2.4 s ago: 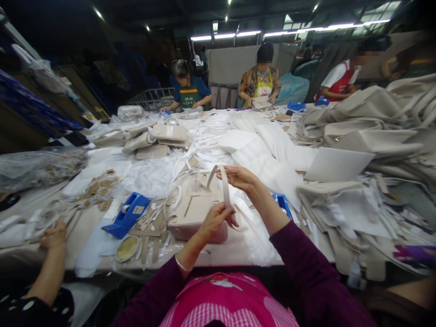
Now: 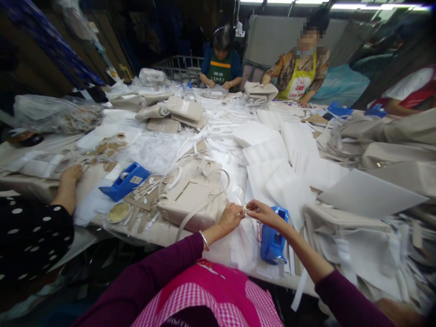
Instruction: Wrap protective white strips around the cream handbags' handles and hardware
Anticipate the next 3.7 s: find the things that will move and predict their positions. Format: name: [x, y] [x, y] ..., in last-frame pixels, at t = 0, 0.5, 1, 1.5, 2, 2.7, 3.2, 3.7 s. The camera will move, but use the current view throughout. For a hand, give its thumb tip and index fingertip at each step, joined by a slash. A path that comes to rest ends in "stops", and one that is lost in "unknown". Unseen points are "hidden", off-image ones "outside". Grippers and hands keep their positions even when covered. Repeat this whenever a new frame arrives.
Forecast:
translucent white protective strip: [242, 213] [178, 253] [167, 262] [157, 269] [167, 259] [166, 244] [158, 237] [149, 229]
left hand: [244, 217]/[244, 219] [173, 252]/[176, 260] unknown
right hand: [248, 215]/[247, 212] [198, 248]/[193, 260] unknown

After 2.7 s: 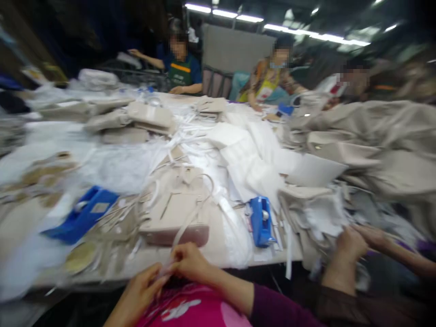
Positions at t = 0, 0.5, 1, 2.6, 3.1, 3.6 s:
translucent white protective strip: [165, 271] [152, 266] [139, 261] [170, 235] [172, 237] [175, 240]

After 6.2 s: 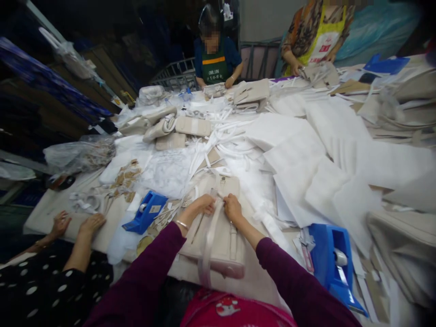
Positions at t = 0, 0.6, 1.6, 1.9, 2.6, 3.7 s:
cream handbag with shoulder strap: [217, 232] [210, 232] [208, 261] [204, 256] [212, 239] [207, 226]
translucent white protective strip: [206, 245] [220, 251] [237, 296] [252, 311] [271, 249] [262, 237]
left hand: [216, 202]/[215, 208] [221, 300]/[222, 288] [247, 302]/[253, 289] [268, 313]/[268, 307] [185, 242]/[190, 237] [171, 233]/[181, 226]
right hand: [227, 203]/[223, 203] [227, 204]/[224, 206] [241, 261]/[243, 263] [257, 271]/[255, 259] [274, 231]/[276, 222] [233, 236]/[233, 227]

